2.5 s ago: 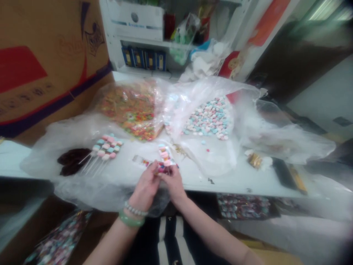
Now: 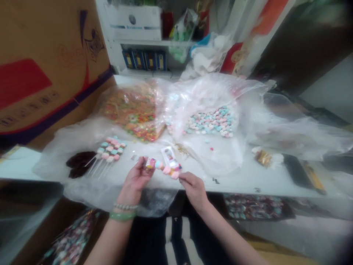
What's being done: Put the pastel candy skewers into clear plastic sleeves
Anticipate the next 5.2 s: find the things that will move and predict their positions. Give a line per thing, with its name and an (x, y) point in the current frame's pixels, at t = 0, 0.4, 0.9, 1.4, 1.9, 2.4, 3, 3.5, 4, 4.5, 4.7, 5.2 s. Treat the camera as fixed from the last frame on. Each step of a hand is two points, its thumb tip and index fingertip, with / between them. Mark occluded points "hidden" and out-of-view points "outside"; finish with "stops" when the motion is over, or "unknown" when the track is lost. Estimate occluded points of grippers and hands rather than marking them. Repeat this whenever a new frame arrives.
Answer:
pink, yellow and blue candy skewer: (168, 171) (169, 171) (169, 171) (169, 168) (170, 169) (171, 168) (173, 167) (176, 165) (173, 168) (171, 171) stops
clear plastic sleeve with colorful print: (145, 162) (145, 161) (144, 159) (144, 161) (146, 162) (146, 162) (146, 162) (149, 161) (148, 159) (152, 161) (153, 160) (155, 162)
left hand: (143, 159)/(143, 159) (146, 159)/(144, 158) (145, 158)/(145, 157) (144, 159)/(145, 158) (147, 159)/(146, 158) (147, 160)/(147, 160) (144, 159)/(146, 160) (147, 159)/(148, 159) (149, 156)/(149, 157) (155, 157)/(153, 159) (155, 156)/(154, 159) (159, 157)/(158, 160)
right hand: (181, 179)/(175, 179) (185, 178)/(176, 179) (183, 178)/(176, 179) (183, 177)/(176, 177) (186, 178)/(177, 178) (187, 177)/(179, 177) (189, 177)/(181, 175) (191, 175)/(182, 171) (190, 178)/(181, 174) (185, 179)/(179, 180) (185, 179)/(179, 179) (185, 183)/(180, 183)

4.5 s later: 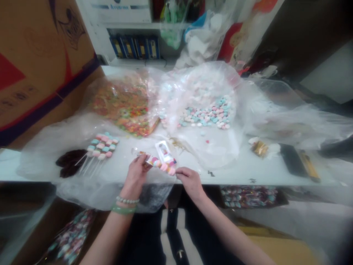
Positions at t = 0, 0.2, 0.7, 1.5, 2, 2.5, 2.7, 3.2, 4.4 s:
clear plastic sleeve with colorful print: (145, 158) (144, 157) (147, 159) (151, 159) (154, 158) stops
left hand: (147, 153)/(146, 155) (147, 153)/(146, 156) (151, 154)/(150, 157) (157, 156)/(160, 156) (164, 160)/(166, 159) (163, 161)/(166, 160) (161, 159)/(166, 160) (168, 162)/(170, 165) (158, 155)/(162, 156)
right hand: (178, 174)/(173, 175) (179, 175)/(173, 175) (178, 178)/(174, 179) (175, 182)/(172, 182) (180, 178)/(175, 178) (180, 179)/(175, 178) (178, 185)/(176, 185) (176, 178)/(170, 177) (173, 179)/(173, 181)

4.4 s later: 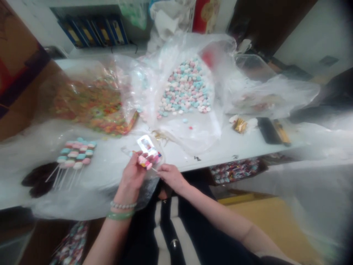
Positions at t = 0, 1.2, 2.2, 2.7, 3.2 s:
pink, yellow and blue candy skewer: (146, 163) (147, 155) hidden hidden (153, 163)
clear plastic sleeve with colorful print: (137, 158) (146, 154) hidden hidden (153, 163)
left hand: (138, 153)/(142, 154) (154, 154)/(154, 153) unknown
right hand: (157, 174)/(158, 176) (160, 165)/(157, 155) unknown

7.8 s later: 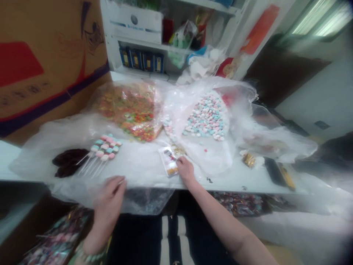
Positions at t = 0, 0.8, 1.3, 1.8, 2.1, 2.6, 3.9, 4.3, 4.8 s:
blue, white and pink candy skewer: hidden hidden hidden hidden hidden (107, 150) (175, 144) (178, 159) (172, 165)
clear plastic sleeve with colorful print: (168, 160) (170, 164) (164, 162) (136, 170) (103, 191) (69, 207) (154, 157) stops
left hand: (124, 182)/(124, 180) (86, 153)/(87, 156) unknown
right hand: (178, 162)/(176, 163) (184, 160)/(184, 162) (168, 160)/(169, 162) (139, 171)/(140, 171) (101, 184)/(101, 185) (90, 165)/(88, 167) (183, 163)/(183, 168) (195, 176)/(190, 180) (190, 178)/(186, 182)

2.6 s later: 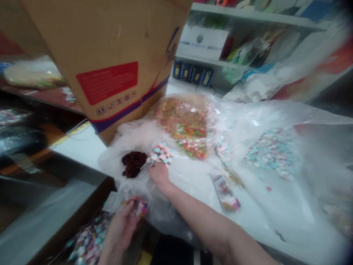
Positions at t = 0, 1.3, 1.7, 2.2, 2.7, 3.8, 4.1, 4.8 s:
blue, white and pink candy skewer: (165, 157) (259, 178) (256, 196) (245, 200) (241, 198) (238, 200) (235, 201) (238, 200)
clear plastic sleeve with colorful print: (128, 205) (212, 178) (208, 175) (216, 180) (212, 179) (208, 178) stops
left hand: (136, 200)/(136, 198) (226, 178)/(228, 182) (216, 172)/(225, 174) (236, 176)/(233, 180) (231, 181)/(229, 182) (221, 181)/(225, 183) (223, 187)/(227, 189) (232, 188)/(229, 191)
right hand: (151, 168)/(148, 170) (272, 207)/(268, 212) (283, 229)/(276, 232) (273, 228)/(265, 232) (262, 228)/(259, 233) (257, 225)/(255, 227) (252, 227)/(249, 227) (256, 225)/(257, 232)

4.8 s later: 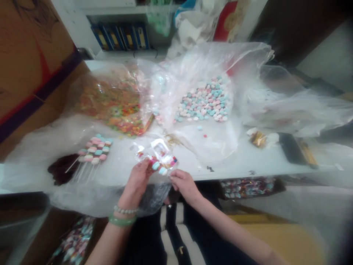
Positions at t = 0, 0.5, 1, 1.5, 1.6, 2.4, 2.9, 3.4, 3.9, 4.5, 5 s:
blue, white and pink candy skewer: (156, 166) (155, 167) (158, 166) (158, 167) (157, 167) (158, 165) (158, 161) (155, 165) (156, 165) (158, 164) (150, 161)
clear plastic sleeve with colorful print: (143, 157) (136, 158) (143, 158) (146, 159) (145, 158) (147, 157) (154, 156) (148, 159) (148, 156) (152, 158) (147, 159)
left hand: (151, 157)/(154, 160) (148, 160)/(147, 156) (149, 158)/(149, 161) (151, 158)/(152, 161) (150, 158)/(151, 161) (156, 161)/(157, 165) (162, 163)/(164, 165) (148, 155)/(152, 156) (148, 151)/(154, 154) (158, 156)/(161, 160) (155, 157)/(159, 162)
right hand: (170, 178)/(172, 183) (170, 178)/(170, 181) (172, 178)/(172, 180) (169, 180)/(170, 182) (169, 181)/(171, 183) (170, 177)/(170, 180) (167, 175)/(168, 178) (167, 175)/(168, 177) (167, 175)/(168, 175) (169, 174)/(169, 176) (167, 175)/(165, 178)

